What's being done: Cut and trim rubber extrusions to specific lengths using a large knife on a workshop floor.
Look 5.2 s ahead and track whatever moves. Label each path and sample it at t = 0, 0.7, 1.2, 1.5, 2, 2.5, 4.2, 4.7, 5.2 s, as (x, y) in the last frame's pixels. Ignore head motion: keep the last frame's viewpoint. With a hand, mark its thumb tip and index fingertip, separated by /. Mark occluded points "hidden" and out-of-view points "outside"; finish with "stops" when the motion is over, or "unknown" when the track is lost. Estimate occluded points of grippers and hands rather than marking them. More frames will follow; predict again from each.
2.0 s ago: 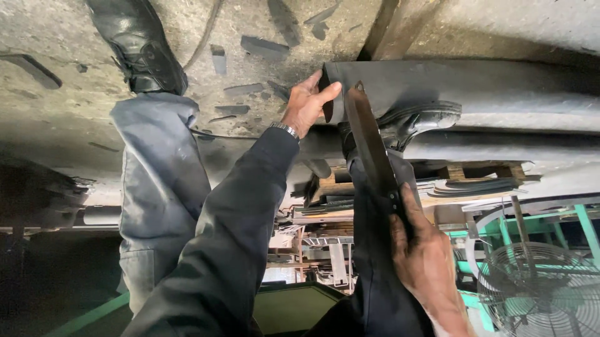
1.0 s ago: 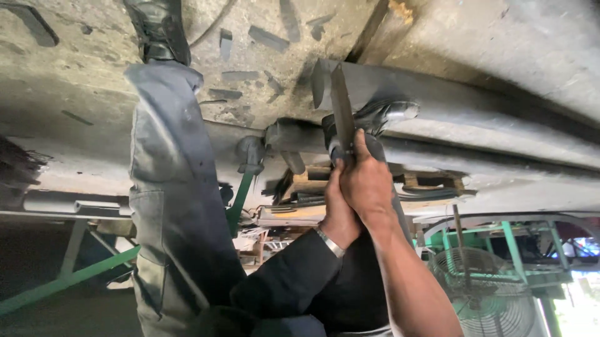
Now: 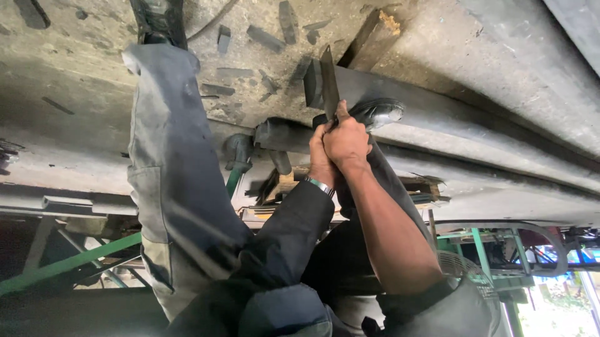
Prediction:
large steel cleaver: (330, 89) (332, 86) (330, 95) (328, 76) (330, 91) (442, 160) hidden hidden hidden
left hand: (328, 122)/(341, 124) (324, 130)/(341, 129) (323, 132)/(338, 134) (318, 116)/(335, 116) (318, 134)/(341, 132) (296, 132)/(291, 101) (320, 81)/(321, 54) (326, 28)/(311, 36) (298, 16)/(297, 45)
right hand: (331, 127)/(342, 100) (327, 128)/(344, 93) (326, 134)/(344, 102) (323, 118)/(342, 85) (322, 135)/(346, 97) (385, 203)/(431, 191) unknown

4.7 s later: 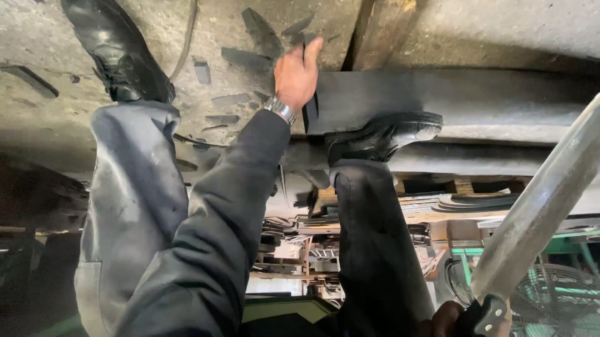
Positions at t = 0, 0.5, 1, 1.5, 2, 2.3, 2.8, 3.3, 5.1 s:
large steel cleaver: hidden hidden (339, 149) (302, 118) (306, 87) (301, 97) (386, 110) (541, 207) outside
thin rubber offcut: hidden (301, 66) (286, 71) (282, 84) (284, 68) (288, 71) (156, 45) hidden hidden
left hand: (320, 41)/(309, 53) (291, 32)/(301, 63) (291, 59)/(289, 66) (288, 75)/(292, 78) (289, 69)/(291, 70) (278, 74)/(283, 80) (116, 45)/(141, 45) (86, 101)/(78, 89) unknown

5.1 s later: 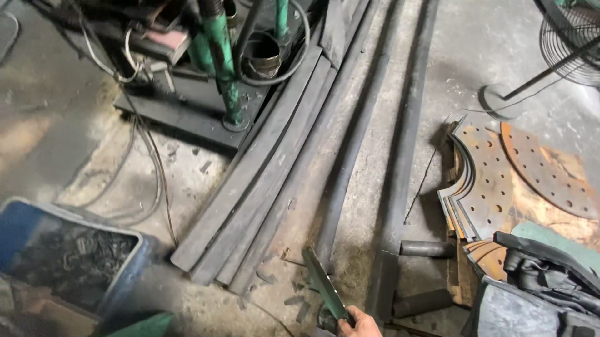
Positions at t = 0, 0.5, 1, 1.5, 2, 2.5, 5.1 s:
large steel cleaver: (326, 288) (392, 270) (403, 329) outside outside outside (312, 323)
right hand: (341, 322)/(342, 317) (398, 299)/(401, 294) outside outside outside outside (294, 304)/(288, 310)

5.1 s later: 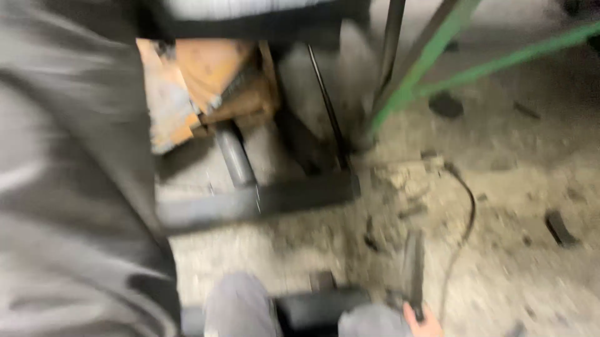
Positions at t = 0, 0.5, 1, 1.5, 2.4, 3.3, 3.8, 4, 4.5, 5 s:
large steel cleaver: (413, 273) (464, 300) (379, 247) (334, 233) (306, 250) (437, 312) (437, 307) stops
long black rubber extrusion: (305, 311) (305, 311) (305, 311) (305, 311) (305, 311) (305, 311) (305, 311) (329, 271) (333, 281) (329, 249)
wooden support block: (322, 282) (322, 282) (322, 282) (322, 282) (322, 282) (322, 282) (322, 282) (322, 282) (324, 281) (324, 256)
gray sharpening stone: hidden (204, 246) (310, 255) (301, 252) (303, 262) (273, 174) hidden hidden hidden hidden
left hand: (136, 55)/(131, 21) (197, 254)/(223, 224) (288, 240)/(310, 237) (282, 237)/(299, 232) (287, 241)/(307, 234) (285, 175)/(262, 179) (300, 220)/(295, 205) (317, 270)/(305, 250) (325, 278)/(309, 286) (320, 252)/(309, 255)
right hand: (409, 319)/(419, 322) (444, 331)/(447, 329) (381, 287)/(379, 279) (337, 273)/(339, 274) (343, 276)/(339, 258) (432, 334)/(440, 333) (375, 326)/(376, 322) outside outside (327, 304)/(336, 292)

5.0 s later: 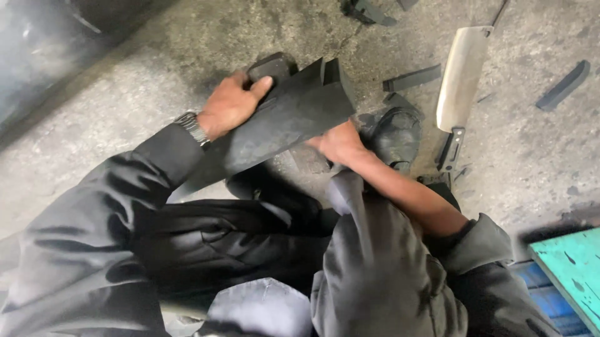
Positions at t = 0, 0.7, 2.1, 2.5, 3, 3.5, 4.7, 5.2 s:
large steel cleaver: (460, 92) (465, 93) (364, 126) (360, 126) (356, 124) (360, 121) (366, 122) (342, 107)
long black rubber extrusion: (267, 122) (179, 206) (194, 184) (196, 182) (201, 176) (195, 182) (167, 192) (117, 190)
left hand: (266, 77)/(253, 81) (330, 137)/(306, 79) (340, 132)/(309, 96) (338, 131)/(307, 98) (342, 131)/(311, 97) (338, 128)/(308, 97) (342, 143)/(302, 89) (341, 144)/(302, 84)
right hand: (304, 139)/(312, 115) (418, 126)/(471, 101) (376, 179)/(382, 166) (372, 178)/(377, 168) (372, 176)/(381, 173) (371, 174)/(381, 175) (376, 182)/(385, 110) (346, 150)/(328, 82)

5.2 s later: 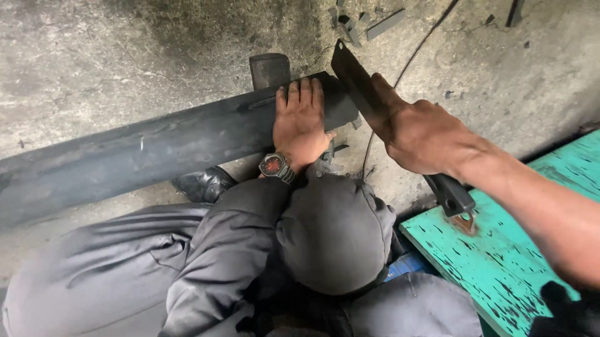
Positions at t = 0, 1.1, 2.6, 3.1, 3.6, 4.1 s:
large steel cleaver: (366, 98) (352, 93) (357, 120) (343, 142) (315, 143) (330, 129)
long black rubber extrusion: (173, 142) (179, 148) (203, 162) (248, 153) (274, 99) (231, 167)
left hand: (334, 134)/(313, 76) (338, 133)/(318, 79) (322, 132)/(314, 87) (332, 128)/(330, 75) (329, 132)/(321, 76) (322, 132)/(320, 93)
right hand: (398, 124)/(374, 75) (358, 121)/(334, 67) (369, 183)/(372, 156) (363, 198)/(365, 172) (346, 190)/(351, 158) (345, 183)/(355, 151)

